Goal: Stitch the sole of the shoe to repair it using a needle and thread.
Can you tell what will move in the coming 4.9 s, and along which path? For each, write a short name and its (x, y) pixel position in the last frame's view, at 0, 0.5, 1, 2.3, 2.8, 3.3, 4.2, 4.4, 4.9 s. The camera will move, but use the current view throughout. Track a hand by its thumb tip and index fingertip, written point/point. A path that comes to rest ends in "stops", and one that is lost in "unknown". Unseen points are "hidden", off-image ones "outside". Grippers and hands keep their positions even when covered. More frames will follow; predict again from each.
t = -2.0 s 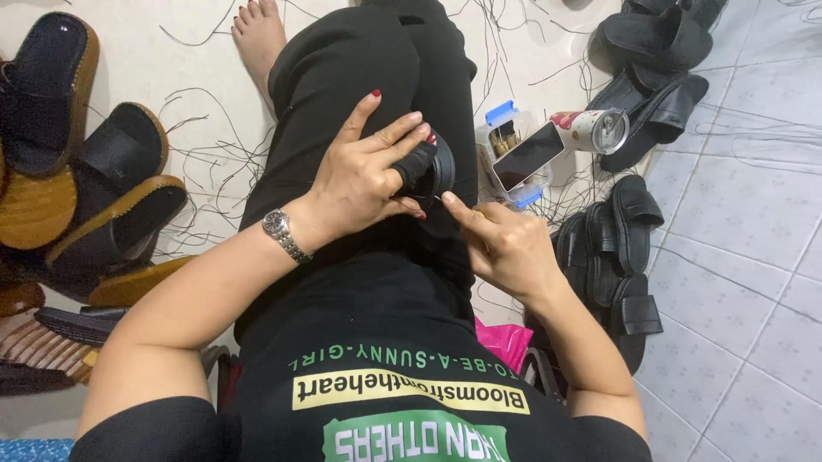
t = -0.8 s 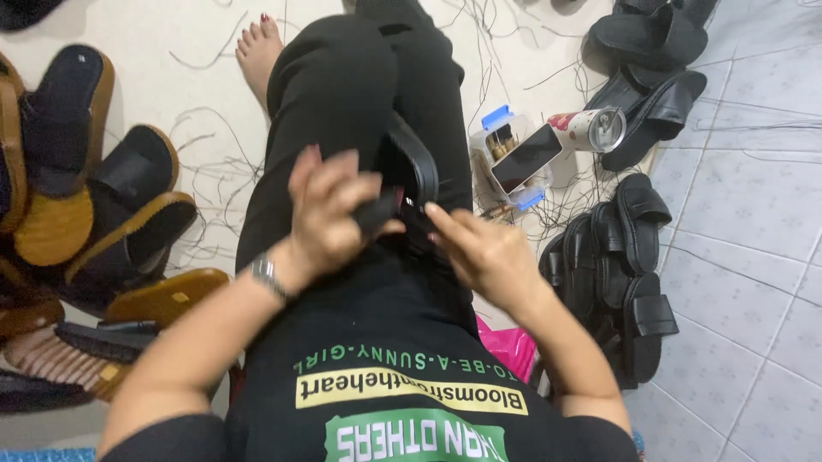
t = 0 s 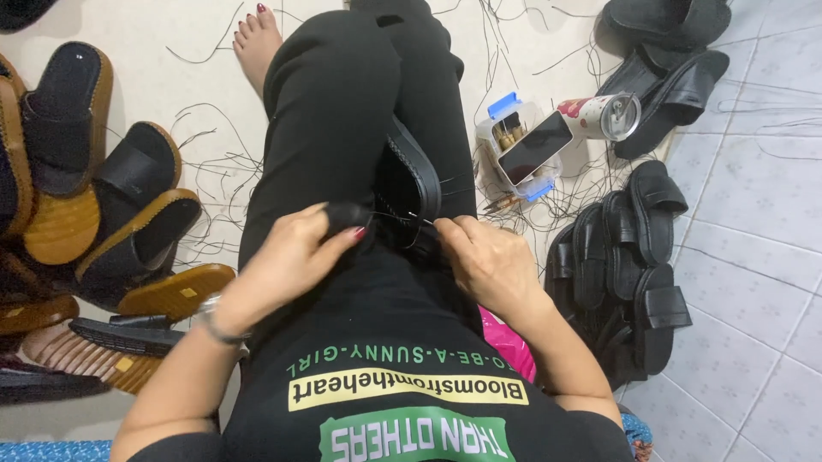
wooden-handled stitching awl: (443, 227) (437, 227) (483, 273) (454, 251) (724, 282) (456, 244) (463, 228) (463, 226) (477, 234)
black stitching thread: (389, 216) (406, 217) (435, 238) (398, 243) (360, 208) (409, 220) (341, 209) (356, 211) (410, 212)
left hand: (347, 237)/(350, 230) (394, 224)/(394, 207) (406, 227)/(410, 201) (391, 268)/(394, 255) (188, 157)/(153, 145) (391, 201)/(365, 218) (99, 154)/(58, 164) (335, 219)/(270, 139) (429, 231)/(391, 202)
right hand: (448, 239)/(440, 226) (442, 236)/(435, 225) (457, 276)/(449, 247) (417, 255)/(404, 242) (773, 262)/(775, 276) (424, 227)/(425, 236) (461, 243)/(434, 216) (459, 241)/(431, 212) (482, 257)/(441, 212)

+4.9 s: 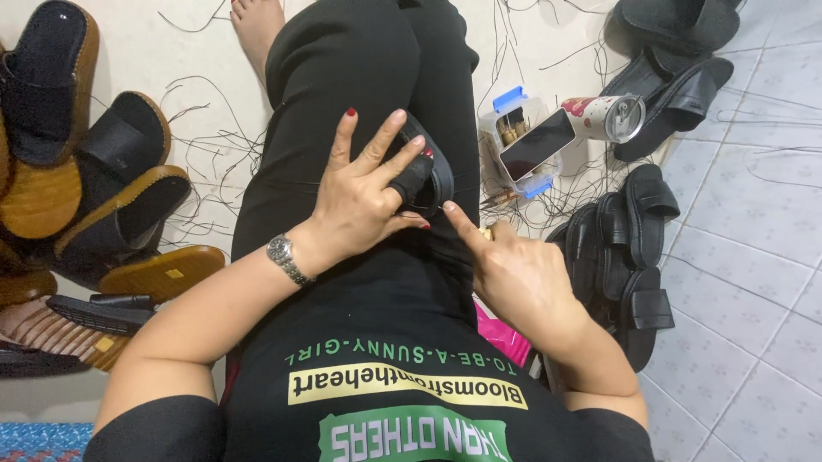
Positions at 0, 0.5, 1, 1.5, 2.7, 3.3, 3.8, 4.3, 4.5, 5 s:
black slide sandal: (430, 164) (429, 167) (423, 164) (410, 168) (412, 170) (423, 173) (411, 174) stops
wooden-handled stitching awl: (483, 231) (468, 209) (454, 213) (444, 237) (491, 272) (497, 248) (704, 271) (457, 249) (460, 244) (486, 308)
black stitching thread: (424, 208) (424, 208) (424, 208) (388, 225) (428, 253) (427, 246) (370, 213) (412, 239) (415, 221) (343, 213)
left hand: (434, 225)/(396, 193) (426, 220)/(400, 185) (421, 223)/(389, 186) (387, 236)/(361, 234) (402, 232)/(403, 195) (397, 245)/(400, 218) (134, 126)/(97, 123) (396, 231)/(372, 246) (397, 196)/(371, 214) (224, 167)/(242, 181)
right hand: (486, 254)/(448, 206) (465, 230)/(438, 207) (456, 224)/(439, 204) (446, 254)/(432, 231) (446, 281)/(452, 265) (470, 257)/(461, 257) (753, 280)/(721, 269) (422, 239)/(424, 248) (425, 227)/(426, 236) (457, 306)/(427, 291)

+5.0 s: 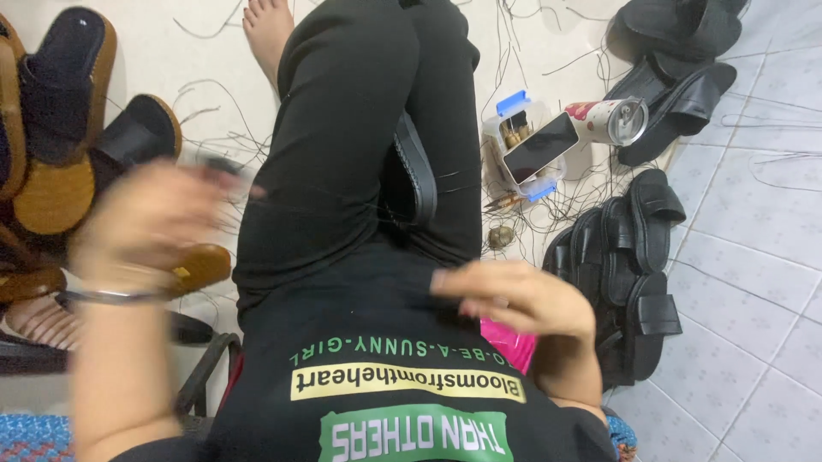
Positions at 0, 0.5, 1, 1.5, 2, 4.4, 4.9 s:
wooden-handled stitching awl: (488, 300) (471, 231) (457, 223) (448, 225) (442, 246) hidden (461, 246)
black stitching thread: (347, 205) (406, 216) (406, 216) (399, 230) (391, 244) (392, 223) (415, 225)
left hand: (231, 159)/(249, 173) (410, 248)/(394, 177) (422, 229)/(395, 195) (419, 228)/(388, 198) (380, 265)/(364, 252) (333, 223)/(341, 204) (397, 199)/(379, 213)
right hand: (459, 298)/(429, 283) (469, 249)/(439, 217) (461, 240)/(434, 217) (456, 238)/(440, 217) (443, 264)/(435, 242) (581, 245)/(574, 219) (427, 230)/(429, 242)

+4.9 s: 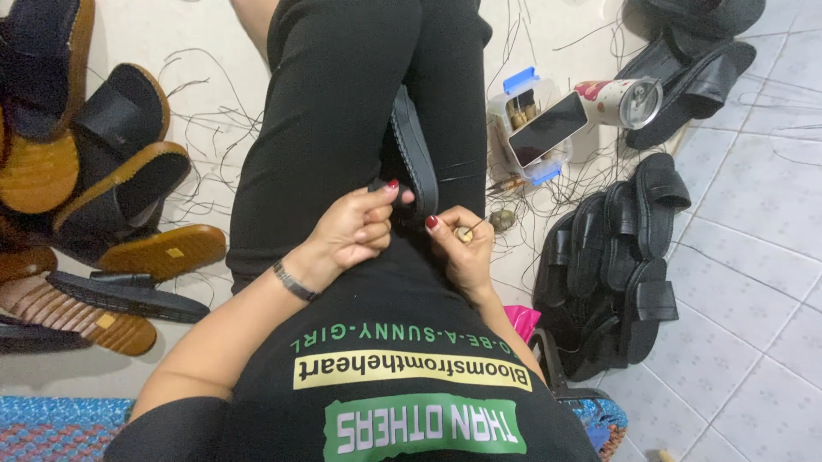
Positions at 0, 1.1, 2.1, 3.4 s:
wooden-handled stitching awl: (464, 234) (472, 227) (448, 222) (435, 249)
black stitching thread: (416, 212) (406, 221) hidden (404, 247)
left hand: (398, 184)/(379, 199) (416, 243)/(368, 215) (415, 229)/(383, 200) (386, 258)/(390, 255)
right hand: (429, 217)/(431, 229) (473, 238)/(435, 214) (454, 233)/(436, 216) (443, 259)/(436, 250)

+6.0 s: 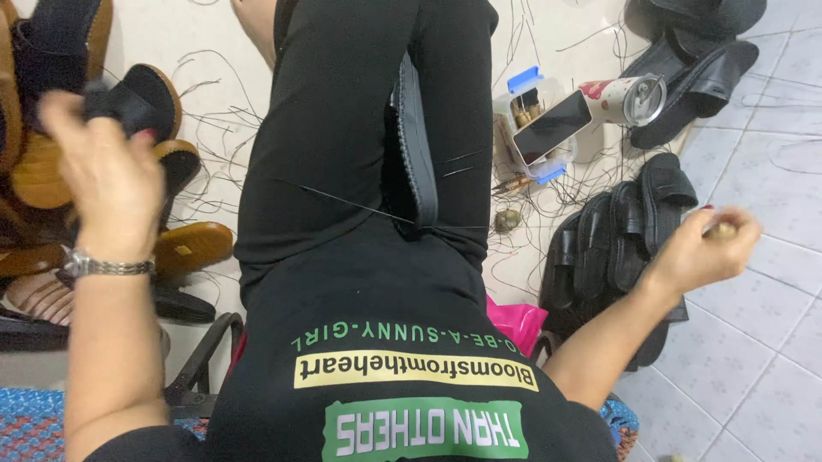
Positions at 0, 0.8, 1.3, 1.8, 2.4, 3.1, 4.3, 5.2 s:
black slide sandal: (412, 141) (412, 141) (412, 141) (412, 141) (422, 98) (415, 92) (423, 93) (425, 99)
wooden-handled stitching awl: (719, 231) (458, 221) (452, 217) (470, 218) (469, 214) (444, 200) (458, 216) (516, 223)
black stitching thread: (344, 200) (408, 210) (414, 190) (362, 199) hidden hidden (421, 210) (456, 220)
left hand: (161, 136)/(133, 132) (400, 210)/(360, 232) (399, 164)/(395, 178) (109, 126)/(79, 116) (422, 204)/(415, 157) (413, 201)/(396, 173) (403, 220)/(406, 203) (426, 206)/(423, 197)
right hand: (700, 213)/(711, 222) (426, 222)/(432, 212) (420, 204)/(419, 212) (469, 229)/(442, 201) (466, 227)/(433, 195) (442, 213)/(421, 198) (477, 232)/(451, 216) (482, 238)/(484, 237)

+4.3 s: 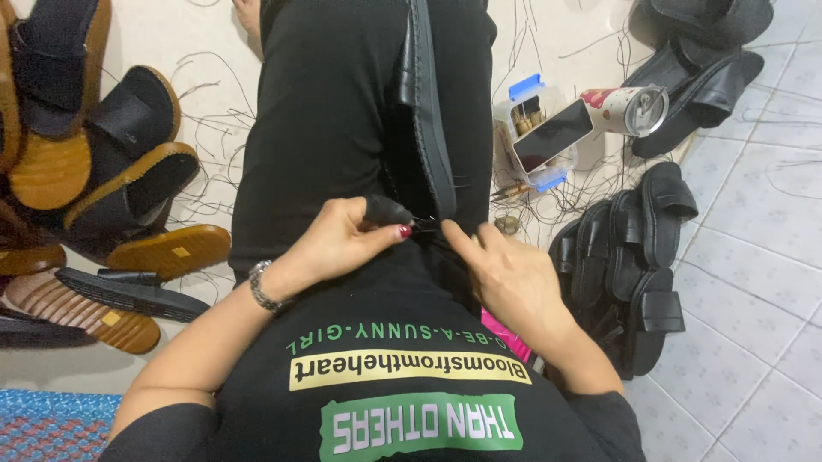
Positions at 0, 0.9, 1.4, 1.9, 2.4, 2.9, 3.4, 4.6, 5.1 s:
black slide sandal: (425, 109) (427, 115) (412, 115) stops
wooden-handled stitching awl: (457, 232) (516, 238) (411, 277) (432, 261) (453, 245) (447, 231) (459, 230) (448, 226) (429, 225)
black stitching thread: (421, 226) (455, 234) (395, 233) (341, 183) (409, 234) (405, 206) (360, 208) (405, 217) (394, 217)
left hand: (402, 235)/(406, 218) (426, 221)/(424, 212) (383, 226)/(375, 237) (274, 164)/(236, 152) (397, 229)/(367, 254) (389, 179)/(385, 193) (149, 131)/(132, 149) (415, 224)/(387, 199) (398, 226)/(380, 199)
right hand: (477, 249)/(450, 233) (481, 252)/(483, 251) (396, 244)/(391, 238) (649, 255)/(658, 253) (422, 238)/(423, 239) (418, 220)/(418, 227) (462, 246)/(435, 218) (454, 237)/(437, 215) (434, 237)/(427, 214)

